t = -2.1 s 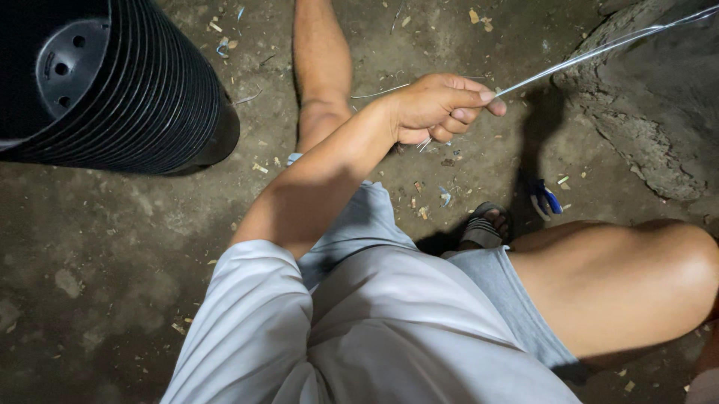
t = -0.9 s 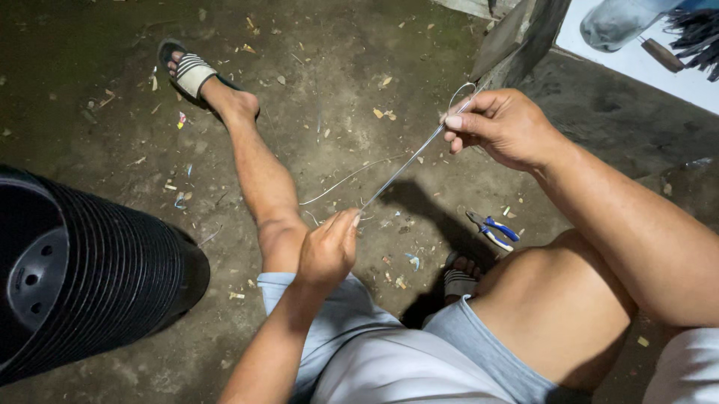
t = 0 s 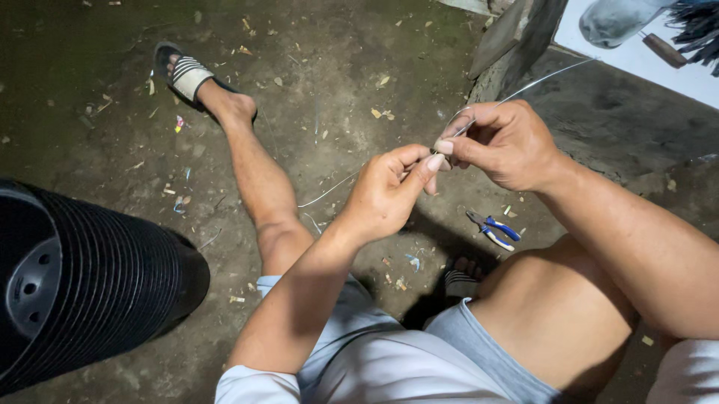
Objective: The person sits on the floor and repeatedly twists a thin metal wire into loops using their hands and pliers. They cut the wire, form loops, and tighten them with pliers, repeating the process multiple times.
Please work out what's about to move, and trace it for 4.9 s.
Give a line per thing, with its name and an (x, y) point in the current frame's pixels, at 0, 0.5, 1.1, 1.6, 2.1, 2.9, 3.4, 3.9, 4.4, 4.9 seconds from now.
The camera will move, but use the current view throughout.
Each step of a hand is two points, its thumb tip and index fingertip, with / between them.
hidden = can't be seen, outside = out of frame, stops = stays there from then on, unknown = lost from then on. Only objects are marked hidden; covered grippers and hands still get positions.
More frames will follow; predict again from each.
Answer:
bundle of thin metal wires: (427, 159) (420, 154) (418, 143) (411, 141) (408, 150) (415, 165) (412, 183) (422, 206) (403, 189) (420, 211)
left hand: (437, 163)/(450, 169) (431, 153)/(430, 126) (417, 150)/(419, 132) (409, 148)/(407, 136) (407, 158)/(410, 150) (401, 172)/(410, 157) (408, 187)/(411, 178) (417, 208)/(420, 203) (401, 194)/(402, 187) (415, 218)/(419, 211)
right hand: (447, 147)/(445, 148) (443, 136)/(446, 143) (457, 119)/(446, 133) (467, 131)/(476, 134) (474, 131)/(465, 122) (451, 190)/(438, 175) (438, 207)/(429, 204) (448, 178)/(435, 172) (437, 231)/(424, 223) (434, 191)/(424, 189)

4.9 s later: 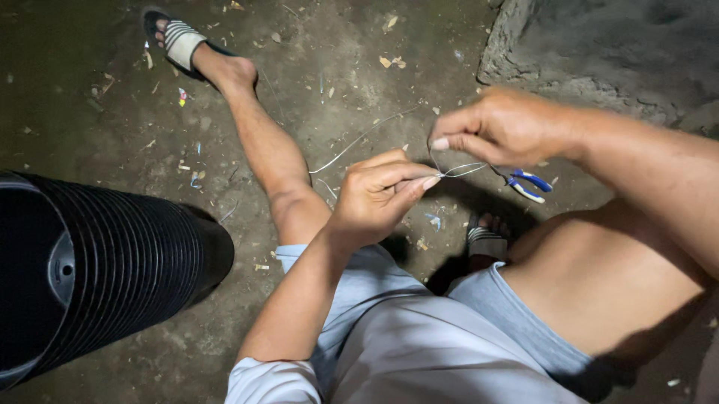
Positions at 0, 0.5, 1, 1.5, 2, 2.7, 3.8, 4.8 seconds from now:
bundle of thin metal wires: (434, 176) (414, 166) (415, 170) (420, 172) (415, 151) (416, 131) (458, 39) (379, 106)
blue and white handled pliers: (521, 182) (521, 182) (521, 182) (521, 182) (521, 182) (521, 182) (521, 182) (509, 194)
left hand: (426, 185)/(431, 176) (406, 173)/(411, 162) (409, 175)/(411, 169) (412, 179)/(417, 170) (407, 160)/(410, 154) (413, 143)/(412, 129) (348, 183)/(351, 186) (439, 149)/(441, 156)
right hand: (449, 151)/(438, 150) (458, 183)/(444, 178) (441, 181)/(428, 182) (463, 162)/(448, 154) (439, 171)/(433, 176) (452, 95)/(456, 119) (626, 46)/(615, 49) (509, 193)/(517, 177)

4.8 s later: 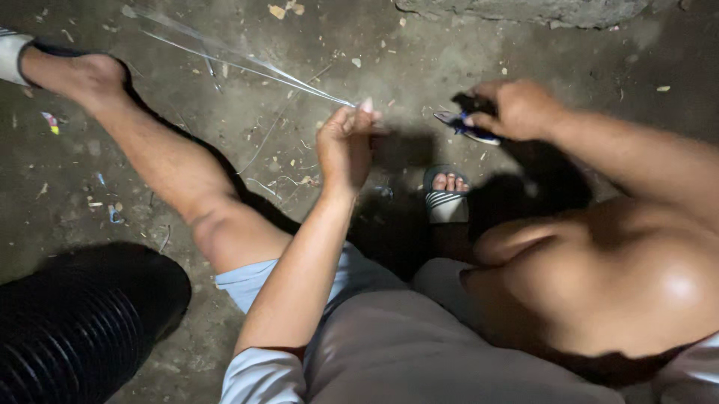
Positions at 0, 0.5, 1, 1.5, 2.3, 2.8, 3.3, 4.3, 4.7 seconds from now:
bundle of thin metal wires: (275, 73) (340, 79) (368, 79) (385, 95) (395, 106) (371, 76) (368, 61) (385, 93) (384, 93)
blue and white handled pliers: (469, 126) (464, 124) (450, 120) (428, 130) (425, 140) (430, 136) (428, 134) (407, 152) (405, 151)
left hand: (369, 105)/(375, 111) (397, 128)/(391, 129) (412, 136)/(414, 124) (419, 151)/(424, 143) (414, 159)/(422, 153) (411, 162)/(412, 150) (383, 138)/(388, 135) (368, 147)/(366, 128) (364, 152)/(362, 128)
right hand: (469, 123)/(476, 96) (477, 143)/(486, 114) (458, 134)/(460, 117) (445, 151)/(442, 126) (445, 159)/(447, 145) (440, 157)/(439, 139) (430, 154)/(442, 164) (412, 173)/(431, 178) (413, 172)/(429, 166)

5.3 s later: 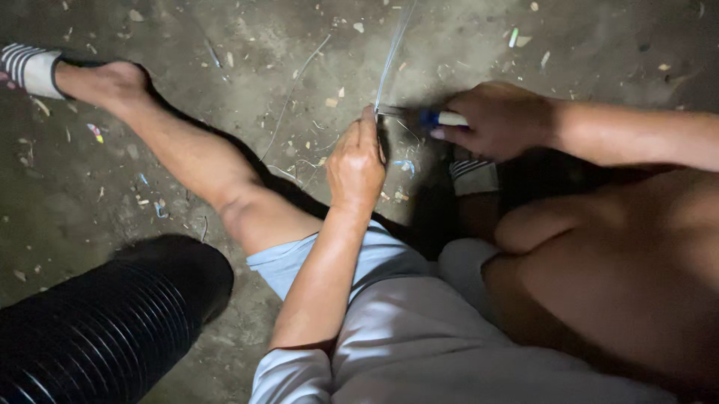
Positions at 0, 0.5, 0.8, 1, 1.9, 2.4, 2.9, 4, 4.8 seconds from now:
bundle of thin metal wires: (389, 61) (360, 61) (357, 58) (370, 58) (372, 59) (368, 55) (361, 55) stops
blue and white handled pliers: (427, 117) (417, 114) (418, 114) (430, 119) (420, 119) (421, 109) (417, 114) (418, 107) (414, 104)
left hand: (370, 134)/(368, 107) (363, 134)/(356, 125) (366, 130)/(368, 129) (374, 153)/(365, 127) (373, 131)/(370, 119) (365, 117)/(367, 118) (360, 115)/(369, 119) (358, 110)/(377, 116) (352, 116)/(369, 120)
right hand: (436, 136)/(451, 125) (437, 133)/(437, 109) (436, 131)/(427, 100) (438, 142)/(437, 122) (430, 146)/(434, 130) (431, 138)/(444, 117) (424, 139)/(423, 127) (430, 142)/(424, 116) (431, 130)/(422, 109)

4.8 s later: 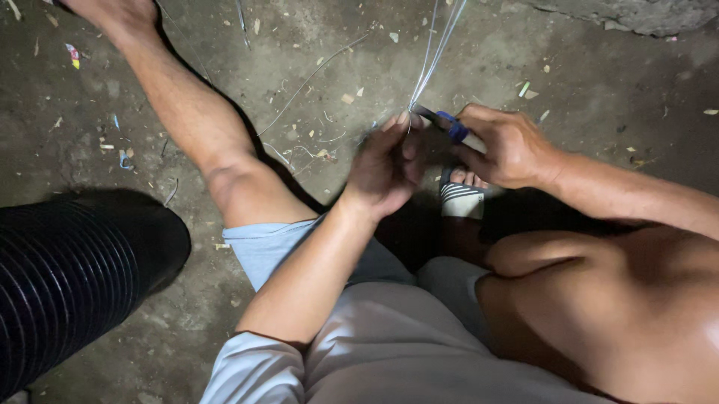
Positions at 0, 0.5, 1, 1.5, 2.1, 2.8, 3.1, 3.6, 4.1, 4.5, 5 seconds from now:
bundle of thin metal wires: (433, 61) (413, 49) (374, 44) (341, 41) (306, 33) (292, 36) (281, 40) (274, 47) (282, 44) (265, 48) (288, 34)
blue and white handled pliers: (452, 126) (455, 111) (438, 116) (418, 126) (403, 138) (387, 151) (384, 149) (382, 148) (388, 133) (497, 50) (485, 54)
left hand: (402, 116)/(417, 124) (401, 115)/(393, 108) (376, 122)/(377, 117) (349, 134)/(363, 122) (326, 150)/(350, 136) (317, 157)/(339, 145) (310, 152)/(339, 140) (307, 154)/(336, 139) (312, 153)/(340, 135) (310, 160)/(323, 119) (312, 156)/(336, 140)
right hand: (459, 154)/(457, 132) (471, 139)/(449, 110) (450, 148)/(450, 123) (438, 167)/(437, 136) (422, 182)/(422, 154) (409, 194)/(415, 164) (405, 191)/(403, 161) (404, 192)/(396, 157) (407, 178)/(407, 146) (503, 74)/(520, 51) (490, 85)/(502, 68)

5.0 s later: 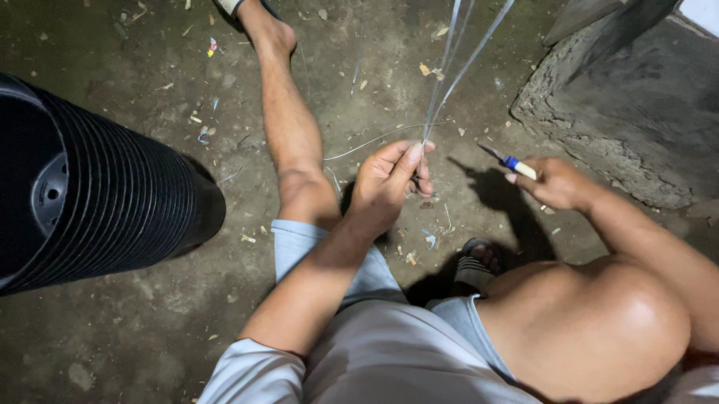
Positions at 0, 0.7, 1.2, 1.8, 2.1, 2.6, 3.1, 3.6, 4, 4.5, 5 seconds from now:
bundle of thin metal wires: (447, 76) (449, 83) (435, 85) (408, 82) (424, 87) (395, 89) (405, 93) (369, 34) stops
blue and white handled pliers: (510, 163) (475, 168) (474, 166) (505, 126) (471, 146) (486, 154) (491, 150) (512, 174) (520, 170) (521, 170) (515, 194)
single thin metal wire: (354, 149) (354, 149) (354, 149) (354, 149) (354, 149) (354, 149) (354, 149) (354, 149) (354, 149) (368, 143) (380, 113)
left hand: (417, 152)/(433, 151) (418, 154)/(428, 158) (416, 152)/(431, 156) (424, 152)/(439, 144) (435, 157)/(449, 154) (449, 162)/(458, 167) (427, 160)/(432, 157) (368, 78)/(358, 73) (368, 158)/(359, 146) (353, 151)/(355, 151) (371, 142)/(368, 145)
right hand: (510, 182)/(517, 177) (478, 198)/(478, 178) (479, 198)/(478, 173) (481, 172)/(492, 165) (462, 176)/(466, 162) (484, 188)/(516, 186) (498, 175)/(509, 176) (518, 191)/(520, 185) (527, 186)/(527, 179) (518, 200)/(523, 170) (504, 181)/(510, 176)

